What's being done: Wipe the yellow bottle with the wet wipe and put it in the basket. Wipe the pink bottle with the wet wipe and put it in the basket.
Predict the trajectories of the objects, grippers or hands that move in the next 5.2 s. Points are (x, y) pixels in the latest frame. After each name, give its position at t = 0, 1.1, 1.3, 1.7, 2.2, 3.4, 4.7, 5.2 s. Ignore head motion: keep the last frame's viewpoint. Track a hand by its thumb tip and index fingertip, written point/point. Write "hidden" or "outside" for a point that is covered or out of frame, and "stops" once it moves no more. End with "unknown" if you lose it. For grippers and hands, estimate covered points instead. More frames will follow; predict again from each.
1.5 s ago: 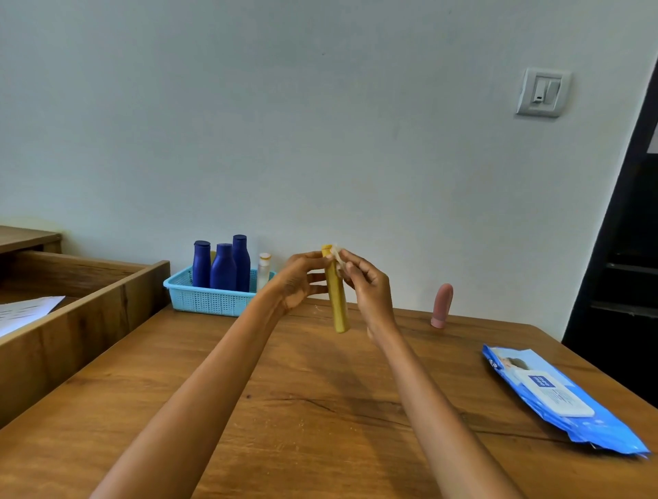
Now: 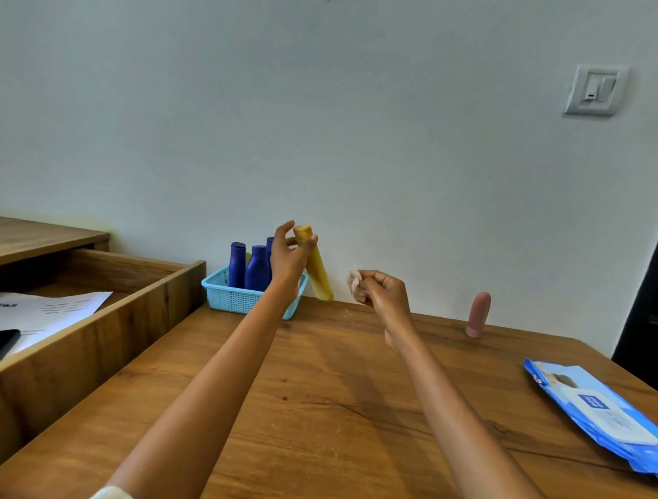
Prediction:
yellow bottle: (315, 264) (290, 276) stops
white wet wipe: (356, 284) (303, 264) (301, 264) (318, 271) (460, 290) (459, 288) (368, 247) (371, 244)
pink bottle: (478, 315) (478, 315) (478, 315) (478, 315) hidden (446, 318) (381, 283) (383, 279)
left hand: (312, 237)/(292, 223) (294, 258)/(287, 245) (291, 258)/(285, 245) (291, 258)/(283, 241) (423, 289)/(411, 273) (450, 303)/(438, 301) (376, 255)/(391, 261) (378, 250)/(389, 255)
right hand: (359, 278)/(349, 279) (305, 268)/(299, 259) (302, 269)/(296, 260) (318, 274)/(316, 264) (464, 294)/(462, 285) (463, 290)/(455, 281) (377, 253)/(371, 243) (379, 250)/(372, 240)

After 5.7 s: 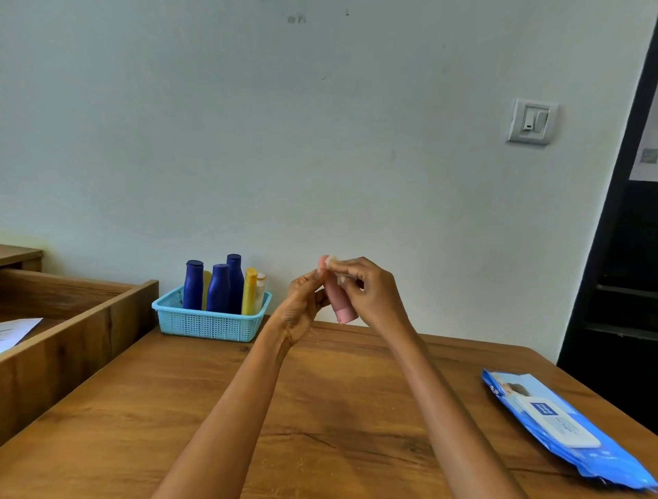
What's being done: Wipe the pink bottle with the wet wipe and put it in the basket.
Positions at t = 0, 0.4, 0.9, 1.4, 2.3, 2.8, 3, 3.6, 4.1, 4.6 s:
white wet wipe: (332, 263) (341, 266) (349, 271) (343, 300) (373, 281) (341, 296) (351, 296) (343, 269) (344, 299) (356, 266)
pink bottle: (337, 291) (342, 293) (340, 297) (333, 291) (350, 296) (333, 287) (341, 293) (349, 301) (335, 292) (355, 298)
left hand: (328, 268)/(344, 267) (337, 271)/(348, 270) (333, 277)/(343, 277) (328, 273)/(337, 273) (341, 277)/(345, 273) (328, 269)/(332, 270) (333, 271)/(338, 274) (343, 273)/(354, 278) (324, 271)/(335, 276) (348, 273)/(354, 275)
right hand: (339, 275)/(328, 259) (349, 271)/(340, 255) (359, 273)/(350, 257) (349, 291)/(345, 289) (377, 277)/(377, 268) (335, 298)/(335, 292) (347, 297)/(347, 296) (341, 285)/(339, 264) (347, 309)/(346, 301) (359, 278)/(354, 263)

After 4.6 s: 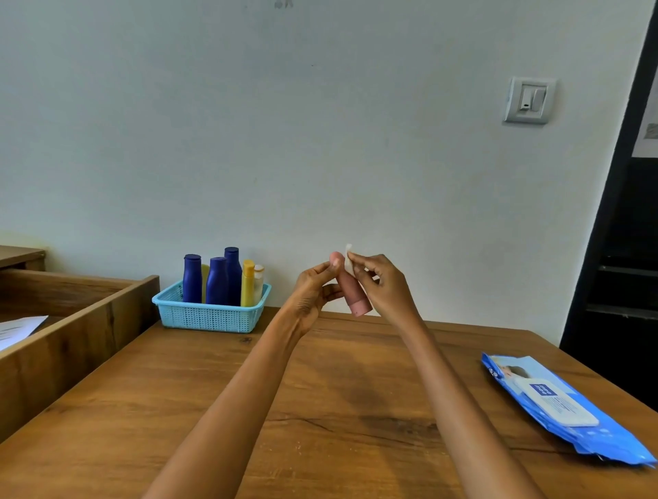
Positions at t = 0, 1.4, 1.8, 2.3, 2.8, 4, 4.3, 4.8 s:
white wet wipe: (350, 254) (364, 257) (372, 261) (351, 253) (359, 251) (363, 254) (346, 265) (350, 251)
pink bottle: (350, 285) (347, 265) (354, 270) (350, 276) (358, 286) (355, 279) (342, 271) (349, 283)
left hand: (342, 261)/(349, 263) (338, 259)/(346, 260) (355, 268)/(350, 257) (346, 264)/(354, 265) (358, 274)/(364, 277) (350, 271)/(359, 266) (338, 263)/(346, 258) (346, 271)/(357, 269)
right hand: (353, 266)/(348, 251) (359, 258)/(350, 259) (366, 262)/(365, 254) (353, 260)/(353, 248) (362, 259)/(358, 245) (370, 258)/(365, 248) (348, 265)/(347, 257) (360, 259)/(354, 241)

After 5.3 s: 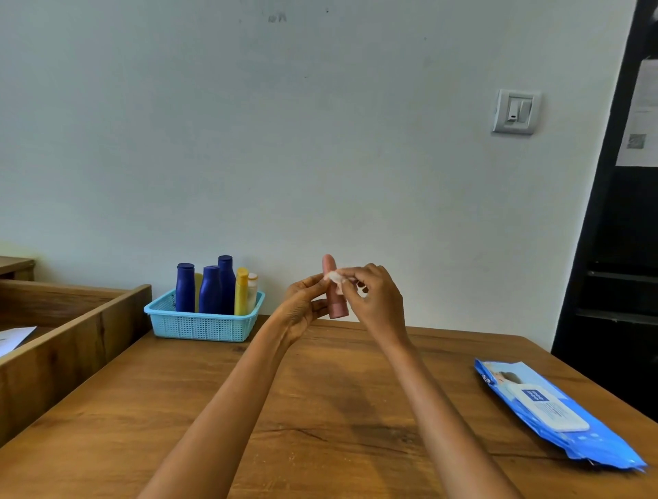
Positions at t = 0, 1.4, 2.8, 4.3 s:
white wet wipe: (336, 280) (351, 297) (341, 298) (343, 284)
pink bottle: (333, 287) (332, 279) (324, 283) (333, 272)
left hand: (331, 279)/(336, 276) (330, 272)/(325, 267) (320, 277)/(321, 268) (331, 269)/(336, 260)
right hand: (337, 281)/(339, 271) (350, 280)/(344, 278) (334, 282)/(333, 278) (350, 274)/(338, 276)

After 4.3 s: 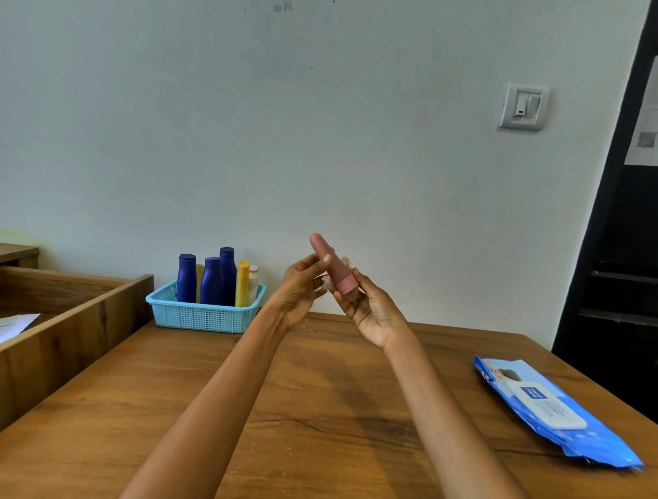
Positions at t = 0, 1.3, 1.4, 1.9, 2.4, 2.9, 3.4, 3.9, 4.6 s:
white wet wipe: (343, 278) (351, 261) (349, 265) (327, 276) (343, 294) (345, 310) (360, 300) (366, 287) (344, 296)
pink bottle: (334, 265) (336, 294) (339, 295) (328, 292) (309, 274) (329, 269) (345, 284) (352, 289) (329, 283)
left hand: (332, 262)/(337, 253) (341, 286)/(333, 292) (347, 287)/(340, 292) (331, 283)/(332, 286) (314, 265)/(305, 268) (341, 267)/(315, 247) (354, 279)/(341, 263) (357, 285)/(349, 274) (333, 275)/(326, 269)
right hand: (351, 267)/(339, 270) (357, 263)/(362, 249) (355, 268)/(357, 254) (336, 284)/(329, 269) (347, 284)/(338, 287) (337, 292)/(334, 301) (356, 284)/(340, 277) (361, 277)/(363, 278) (339, 285)/(335, 281)

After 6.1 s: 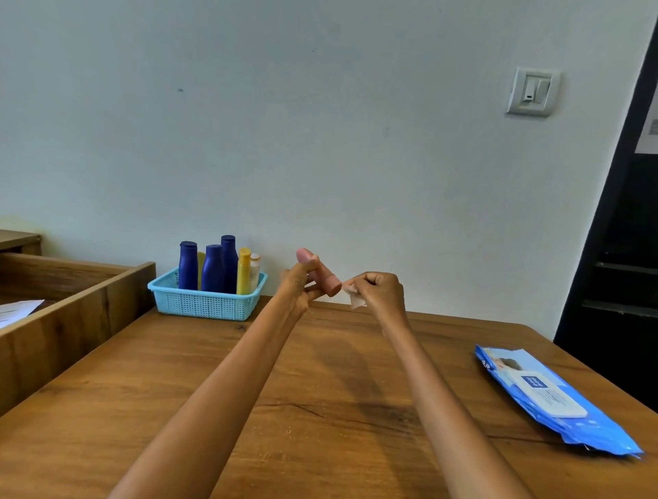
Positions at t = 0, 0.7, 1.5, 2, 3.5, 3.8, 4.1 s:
white wet wipe: (355, 295) (360, 278) (354, 291) (356, 280) (346, 275) (341, 298) (351, 289)
pink bottle: (319, 272) (332, 271) (324, 274) (333, 276) (339, 285) (326, 281) (329, 277)
left hand: (321, 262)/(311, 269) (340, 265)/(319, 258) (328, 261)/(317, 269) (333, 265)/(324, 268) (347, 273)/(342, 273) (330, 268)/(328, 273) (332, 267)/(326, 270)
right hand: (356, 281)/(346, 285) (361, 273)/(358, 267) (352, 275)/(344, 277) (356, 268)/(346, 268) (345, 268)/(342, 263) (337, 287)/(335, 287) (350, 275)/(346, 272)

